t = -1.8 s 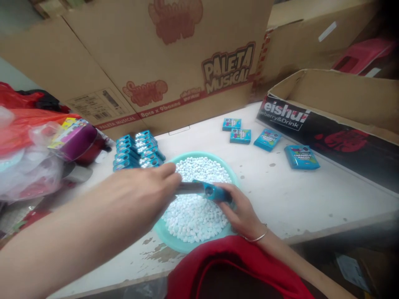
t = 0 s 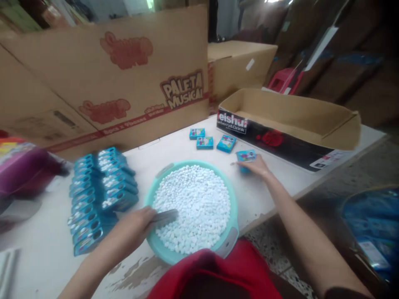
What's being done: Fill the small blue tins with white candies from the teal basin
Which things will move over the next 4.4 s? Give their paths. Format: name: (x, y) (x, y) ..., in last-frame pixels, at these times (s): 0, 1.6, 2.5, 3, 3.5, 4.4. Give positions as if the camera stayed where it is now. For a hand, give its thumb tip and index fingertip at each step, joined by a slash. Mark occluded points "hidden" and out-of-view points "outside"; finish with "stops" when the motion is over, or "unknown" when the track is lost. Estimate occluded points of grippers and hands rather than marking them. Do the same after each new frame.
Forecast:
metal scoop: (163, 218) (178, 186) (183, 192) (190, 185) (197, 199) (195, 184)
small blue tin: hidden (201, 190) (204, 185) (200, 189) (207, 179) (203, 187)
left hand: (155, 220)/(157, 224) (159, 190)/(166, 191) (169, 198)/(172, 196) (166, 190)/(173, 195) (196, 201)/(199, 202) (181, 189)/(184, 195)

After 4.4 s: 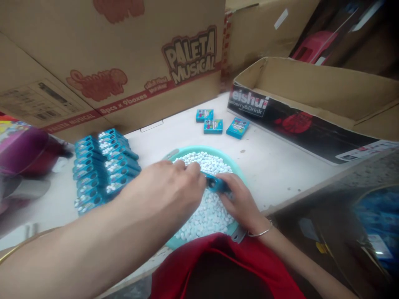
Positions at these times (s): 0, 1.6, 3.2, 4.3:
metal scoop: (207, 179) (190, 172) (189, 177) (119, 184)
small blue tin: (216, 183) (213, 182) (209, 186) (128, 190)
left hand: (190, 185)/(193, 191) (169, 178)/(173, 180) (181, 197)/(183, 176) (126, 191)/(120, 191)
right hand: (222, 191)/(215, 179) (224, 191)/(217, 178) (215, 193)/(212, 181) (228, 131)/(242, 118)

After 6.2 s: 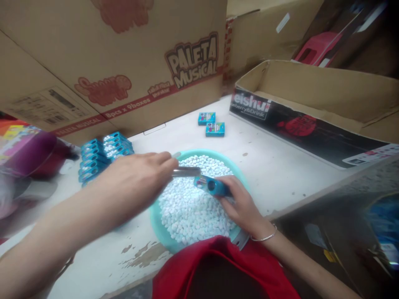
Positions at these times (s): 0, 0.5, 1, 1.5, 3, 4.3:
metal scoop: (186, 172) (204, 191) (189, 184) hidden (196, 182) (198, 185)
small blue tin: (212, 185) (220, 180) (212, 185) (216, 184) (214, 185) (211, 187)
left hand: (167, 176)/(167, 177) (201, 198)/(203, 197) (173, 190)/(177, 188) unknown
right hand: (220, 194)/(214, 182) (225, 189)/(226, 176) (221, 194)/(214, 181) (223, 193)/(219, 181) (221, 195)/(216, 182) (217, 195)/(212, 184)

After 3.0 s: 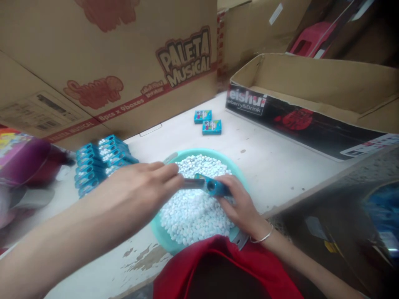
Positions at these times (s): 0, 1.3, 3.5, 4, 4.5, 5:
metal scoop: (192, 184) (195, 186) (87, 203) (103, 212) (117, 205) (196, 200)
small blue tin: (212, 185) (210, 187) (126, 197) (124, 210) (126, 208) (127, 207)
small blue tin: (211, 127) (211, 127) (211, 127) (208, 131) (224, 143) (256, 167)
left hand: (170, 184)/(179, 189) (168, 196)/(178, 203) (118, 209)/(112, 194) (114, 221)/(111, 213) (122, 215)/(113, 204) (193, 203)/(192, 205)
right hand: (220, 195)/(215, 182) (216, 195)/(210, 184) (216, 140)/(217, 127) (203, 140)/(211, 124) unknown

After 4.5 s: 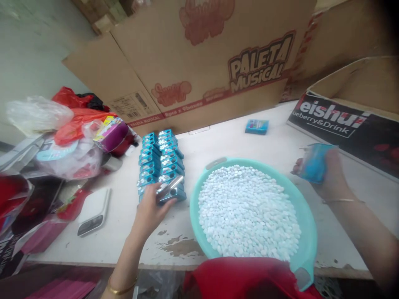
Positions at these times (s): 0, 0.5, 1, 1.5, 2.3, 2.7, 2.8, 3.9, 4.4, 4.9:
metal scoop: (170, 188) (239, 210) (250, 203) (254, 202) (252, 200) (251, 200) (253, 200) (257, 214) (261, 199) (255, 208)
small blue tin: (287, 158) (347, 202) (311, 201) (266, 203) (288, 202) (273, 200) (269, 202) (288, 195) (269, 202) (278, 199)
left hand: (172, 197)/(166, 185) (235, 212)/(234, 214) (236, 205)/(238, 202) (240, 201)/(231, 202) (248, 223)/(252, 217) (232, 200)/(232, 200) (236, 199)/(233, 203) (243, 212)/(249, 210) (241, 194)/(238, 200) unknown

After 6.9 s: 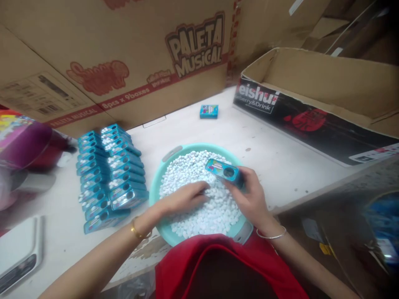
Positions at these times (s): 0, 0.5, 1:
metal scoop: (209, 192) (200, 180) (208, 174)
small blue tin: (224, 172) (219, 178) (225, 182)
left hand: (207, 198)/(210, 193) (185, 184)/(187, 182) (199, 182)/(195, 183)
right hand: (227, 182)/(233, 170) (228, 188)/(223, 174) (228, 189)/(225, 175)

